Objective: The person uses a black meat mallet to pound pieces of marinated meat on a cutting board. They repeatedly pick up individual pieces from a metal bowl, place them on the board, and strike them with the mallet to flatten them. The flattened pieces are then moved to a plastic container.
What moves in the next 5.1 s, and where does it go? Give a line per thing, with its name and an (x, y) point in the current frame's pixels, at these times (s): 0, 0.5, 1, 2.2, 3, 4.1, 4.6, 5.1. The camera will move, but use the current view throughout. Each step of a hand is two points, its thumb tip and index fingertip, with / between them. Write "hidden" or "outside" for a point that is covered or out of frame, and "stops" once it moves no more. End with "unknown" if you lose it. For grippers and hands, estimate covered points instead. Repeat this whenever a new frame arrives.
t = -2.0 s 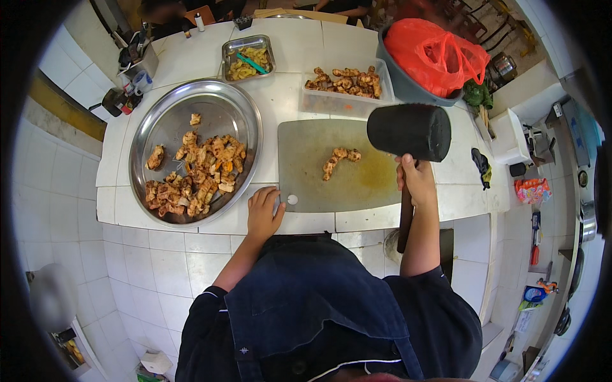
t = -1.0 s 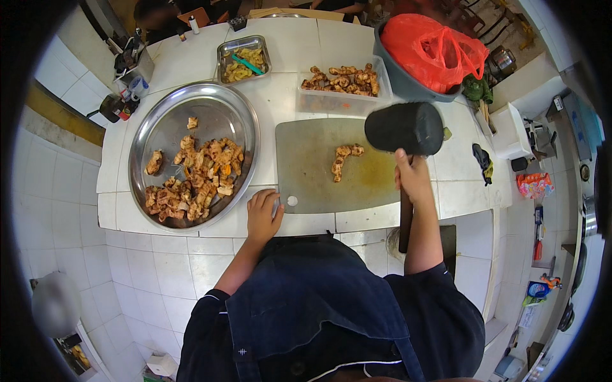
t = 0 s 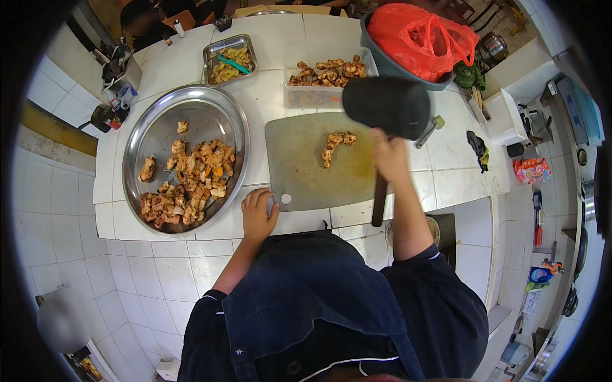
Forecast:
black mallet with wooden handle: (386, 113) (349, 113) (327, 147) (325, 105) (370, 127) (384, 156) stops
curved knobbly tan food piece: (335, 141) (335, 141) (335, 141) (335, 141) (335, 141) (339, 143) (197, 135) hidden
left hand: (276, 206)/(271, 194) (279, 205)/(273, 193) (278, 205)/(272, 193) (277, 207)/(272, 195) (275, 206)/(273, 196) (317, 149)/(316, 136) (195, 157)/(193, 144) (205, 147)/(196, 138)
right hand: (369, 131)/(374, 141) (344, 135)/(352, 143) (322, 172)/(338, 168) (312, 142)/(322, 132) (355, 143)/(367, 137) (373, 174)/(378, 180) (378, 171)/(385, 180) (375, 173)/(384, 173)

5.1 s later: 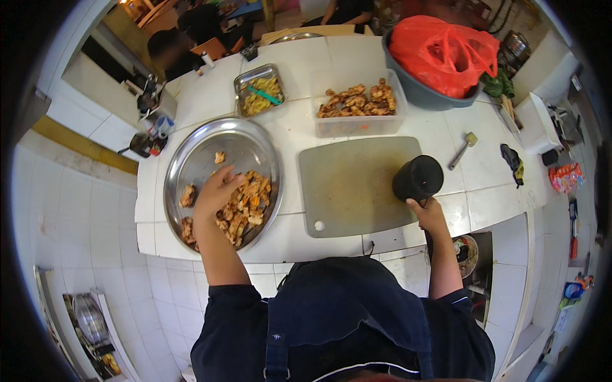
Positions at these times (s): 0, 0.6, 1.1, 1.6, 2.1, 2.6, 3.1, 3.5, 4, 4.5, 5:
black mallet with wooden handle: (418, 182) (418, 184) (417, 187) (418, 183) (419, 182) (418, 183) (419, 182) (419, 185) (424, 181) (383, 172) (425, 168)
small branched tan food piece: hidden hidden hidden (344, 126) (327, 162) (378, 169) (380, 170) (380, 173) (371, 175) stops
reddish branched food piece: hidden hidden (382, 92) (365, 152) (351, 182) (345, 187) (309, 186) stops
left hand: (242, 179)/(234, 169) (373, 111)/(368, 89) (377, 92)/(370, 85) (340, 133)/(329, 131) (330, 171)/(321, 174) (364, 190)/(362, 173) (365, 183)/(374, 171) (368, 174)/(369, 171) (324, 217)/(324, 214) (307, 240)/(305, 233) (308, 240)/(306, 233)
right hand: (408, 201)/(418, 200) (407, 205)/(420, 196) (406, 204)/(417, 205) (406, 203)/(420, 196) (407, 202)/(419, 201) (407, 201)/(416, 201) (408, 203)/(417, 197) (407, 205)/(417, 201) (415, 201)/(419, 204) (381, 188)/(393, 184) (417, 181)/(421, 196)

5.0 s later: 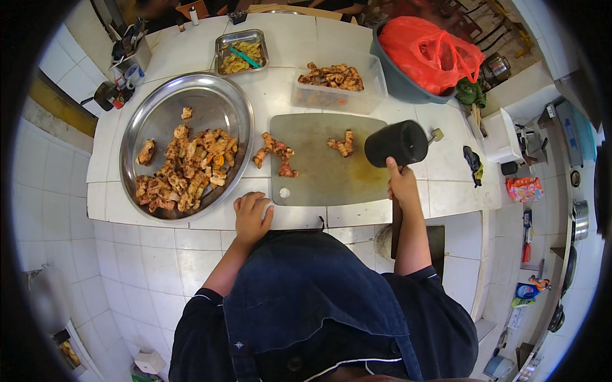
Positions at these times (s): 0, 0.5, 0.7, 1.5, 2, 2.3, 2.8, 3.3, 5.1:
black mallet with wooden handle: (396, 148) (397, 119) (380, 122) (385, 134) (344, 138) (377, 115) (338, 136) (378, 106) (378, 154)
left hand: (271, 208)/(268, 201) (269, 209)/(267, 202) (271, 208)/(269, 201) (271, 208)/(268, 202) (270, 209)/(268, 203) (271, 207)/(268, 202) (269, 206)/(267, 200) (269, 208)/(267, 201) (332, 152)/(332, 133)
right hand: (388, 159)/(389, 175) (385, 135)/(386, 149) (367, 135)/(377, 143) (378, 148)/(380, 164) (336, 156)/(349, 155) (371, 131)/(374, 145) (336, 158)/(353, 157) (361, 127)/(367, 139) (368, 169)/(374, 181)

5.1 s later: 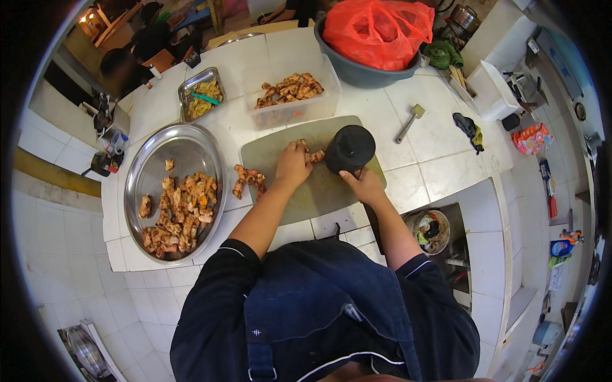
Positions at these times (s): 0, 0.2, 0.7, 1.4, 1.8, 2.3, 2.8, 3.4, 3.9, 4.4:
black mallet with wooden handle: (350, 153) (355, 153) (343, 140) (358, 142) (349, 146) (367, 143) (369, 144) (374, 125) hidden hidden
small branched tan food piece: (310, 155) (311, 156) (304, 153) (315, 163) (312, 162) (308, 154) (213, 180) hidden hidden hidden
left hand: (307, 164)/(302, 145) (309, 165)/(300, 147) (309, 167)/(299, 152) (311, 172)/(304, 158) (311, 173)/(304, 159) (301, 161)/(303, 160) (215, 190)/(219, 188) (189, 251)/(179, 246) (250, 280)/(247, 280) (298, 312)/(298, 313)
right hand: (342, 172)/(354, 182) (347, 171)/(356, 181) (338, 158)/(346, 166) (352, 164)/(363, 170) (344, 165)/(355, 174) (356, 160)/(366, 165) (356, 167)/(364, 167) (364, 162)/(379, 160) (275, 166)/(281, 157) (278, 183)/(290, 179)

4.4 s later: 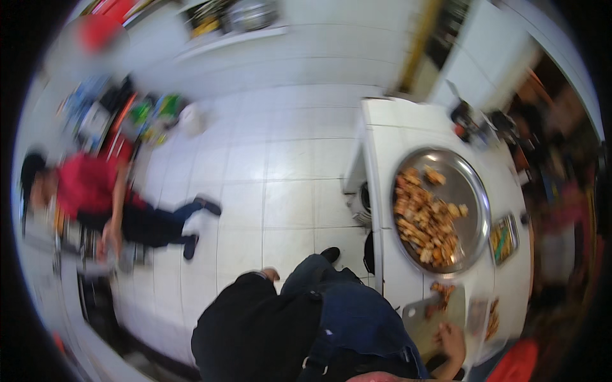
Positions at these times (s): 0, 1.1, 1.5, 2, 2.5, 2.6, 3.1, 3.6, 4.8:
left hand: (279, 281)/(277, 278) (400, 322)/(402, 318) (300, 334)/(305, 332) (249, 347)/(256, 346) (232, 355)/(239, 354) (232, 367)/(238, 367) outside (178, 372)/(181, 371) (111, 365)/(107, 367)
right hand: (441, 325)/(437, 330) outside (117, 343)/(99, 326) (111, 308)/(105, 302) (116, 339)/(113, 333) (122, 349)/(120, 345) (134, 347)/(135, 342) (140, 298)/(141, 295) (137, 324)/(140, 324)

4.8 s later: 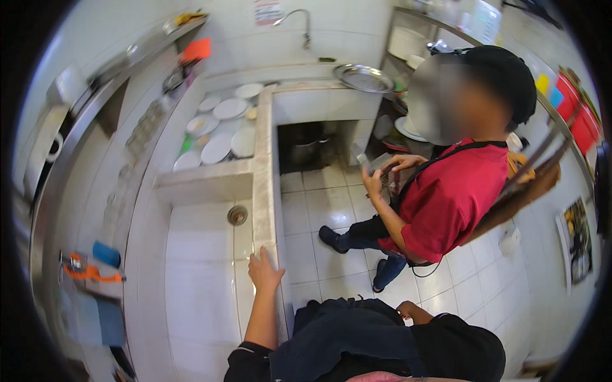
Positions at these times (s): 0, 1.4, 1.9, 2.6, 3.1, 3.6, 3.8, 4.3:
left hand: (281, 271)/(258, 248) (282, 269)/(260, 249) (281, 272)/(259, 249) (286, 273)/(275, 256) (344, 352)/(337, 347) (338, 374)/(332, 372) (337, 378)/(331, 375) outside/(388, 380)
right hand: (393, 312)/(395, 316) (399, 298)/(398, 296) (406, 298)/(407, 298) (412, 334)/(410, 332) (421, 350)/(420, 355) outside outside outside

